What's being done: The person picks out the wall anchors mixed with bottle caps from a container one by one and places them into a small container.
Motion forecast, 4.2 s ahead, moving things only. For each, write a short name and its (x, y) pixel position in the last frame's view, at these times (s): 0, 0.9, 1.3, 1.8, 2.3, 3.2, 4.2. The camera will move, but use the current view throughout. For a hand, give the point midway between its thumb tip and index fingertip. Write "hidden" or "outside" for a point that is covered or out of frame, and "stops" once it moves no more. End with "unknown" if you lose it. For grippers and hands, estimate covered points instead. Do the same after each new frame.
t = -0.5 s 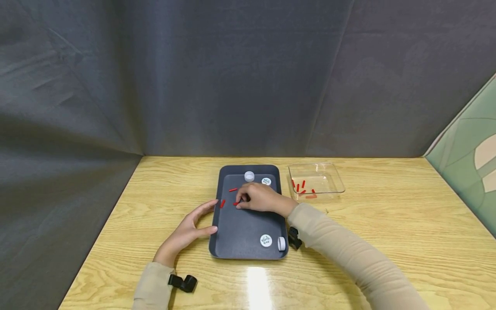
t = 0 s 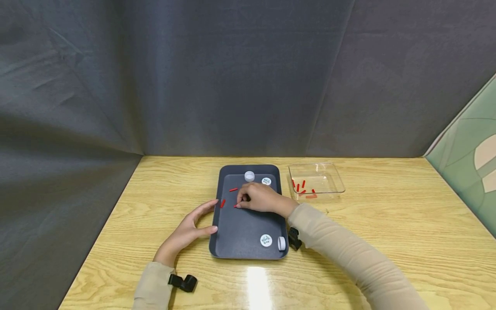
small red wall anchor: (237, 206) (241, 203) (244, 202) (254, 203) (265, 201) (294, 192) (307, 181)
right hand: (243, 207) (246, 204) (251, 204) (260, 204) (272, 203) (301, 193) (315, 183)

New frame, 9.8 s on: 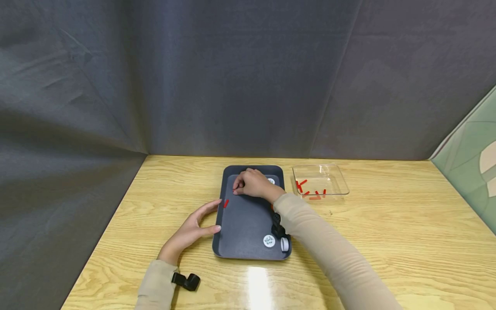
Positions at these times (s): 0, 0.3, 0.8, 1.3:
right hand: (239, 192) (239, 192) (239, 187) (243, 182)

